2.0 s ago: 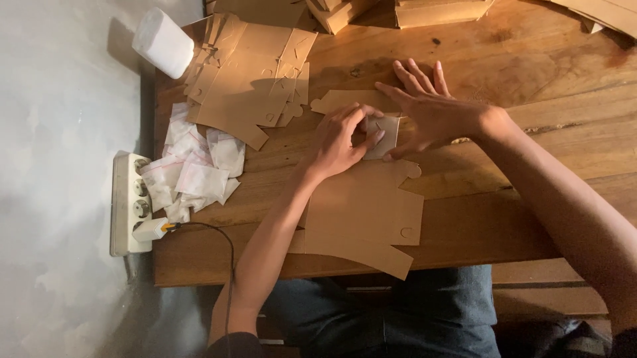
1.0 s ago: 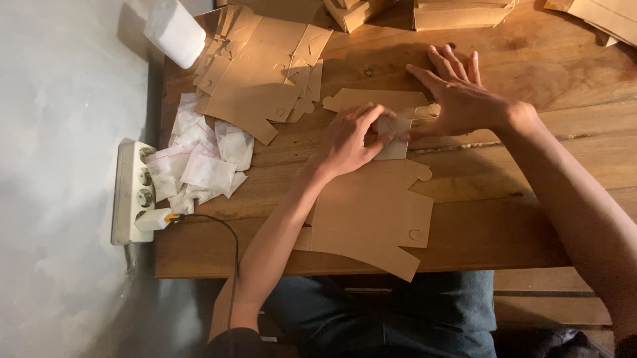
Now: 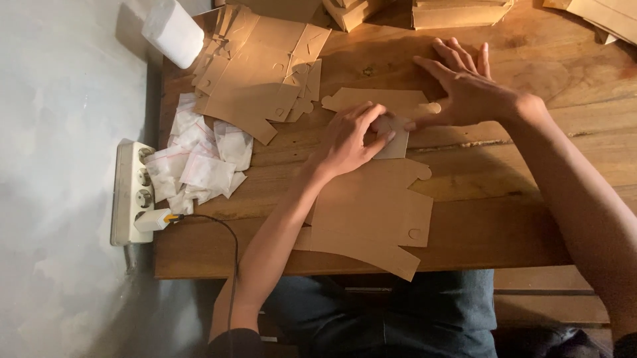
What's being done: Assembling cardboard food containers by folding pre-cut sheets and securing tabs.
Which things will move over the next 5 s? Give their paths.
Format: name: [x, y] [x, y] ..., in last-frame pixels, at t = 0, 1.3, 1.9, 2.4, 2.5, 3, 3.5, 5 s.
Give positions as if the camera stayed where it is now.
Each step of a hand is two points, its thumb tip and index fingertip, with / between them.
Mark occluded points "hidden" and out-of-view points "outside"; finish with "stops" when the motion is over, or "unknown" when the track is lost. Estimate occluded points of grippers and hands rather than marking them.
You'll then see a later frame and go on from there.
right hand: [414, 132]/[419, 55] [403, 159]/[399, 76] [412, 134]/[418, 56] [400, 160]/[400, 77] [399, 160]/[399, 80] [406, 133]/[409, 65] [406, 137]/[410, 65] [406, 140]/[406, 68]

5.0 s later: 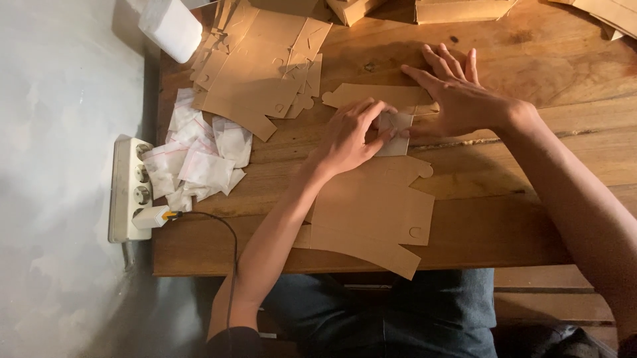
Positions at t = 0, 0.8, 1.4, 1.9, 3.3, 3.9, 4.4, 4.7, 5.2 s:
pre-cut brown cardboard container sheet: [370, 175] [368, 174] [380, 169] [384, 170] stops
left hand: [390, 134]/[392, 112] [388, 130]/[388, 111] [368, 127]/[359, 99] [349, 118]/[351, 101] [348, 120]/[345, 96] [344, 151]/[347, 102] [345, 112]/[341, 93] [345, 118]/[344, 96] [344, 151]/[348, 99]
right hand: [407, 137]/[408, 64] [395, 165]/[387, 88] [397, 155]/[380, 92] [386, 145]/[353, 113] stops

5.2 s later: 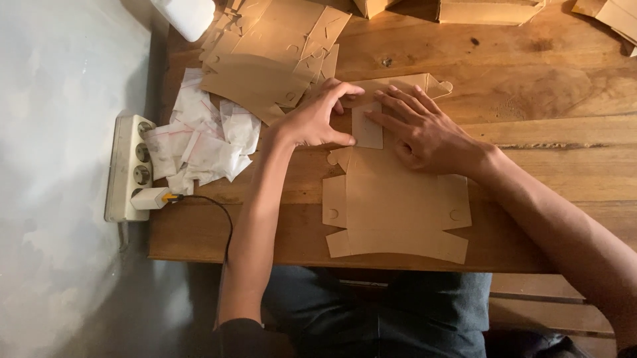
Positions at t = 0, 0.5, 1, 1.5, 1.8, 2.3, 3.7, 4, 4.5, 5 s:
left hand: [353, 145]/[361, 92] [351, 140]/[361, 92] [357, 109]/[358, 86] [354, 143]/[361, 92] [355, 141]/[362, 91] [356, 114]/[358, 89] [353, 121]/[362, 92] [355, 119]/[360, 92] [358, 137]/[364, 96] [356, 128]/[363, 95]

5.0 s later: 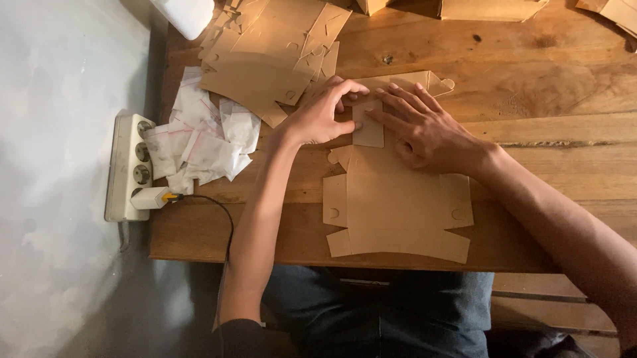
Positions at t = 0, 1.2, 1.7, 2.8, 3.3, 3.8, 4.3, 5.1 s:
pre-cut brown cardboard container sheet: [395, 166] [394, 167] [395, 166] [395, 161] [413, 131] [382, 91] [378, 95] [397, 83]
left hand: [357, 126]/[364, 93] [357, 125]/[362, 93] [360, 147]/[367, 93] [354, 140]/[356, 95] [355, 91]/[346, 88] [329, 82]/[322, 69] [331, 95]/[323, 78] [371, 101]/[351, 100]
right hand: [393, 140]/[369, 106] [392, 141]/[368, 108] [392, 141]/[368, 107] [456, 106]/[431, 81] [459, 87]/[438, 83] [464, 76]/[448, 65] [430, 117]/[418, 61] [446, 142]/[439, 116]

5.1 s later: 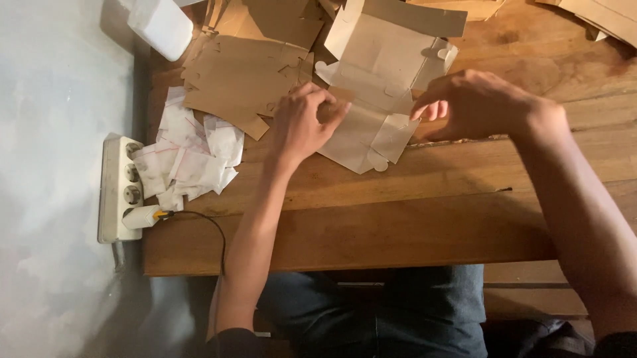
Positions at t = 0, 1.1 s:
right hand: [425, 140]/[416, 116] [377, 123]/[367, 107]

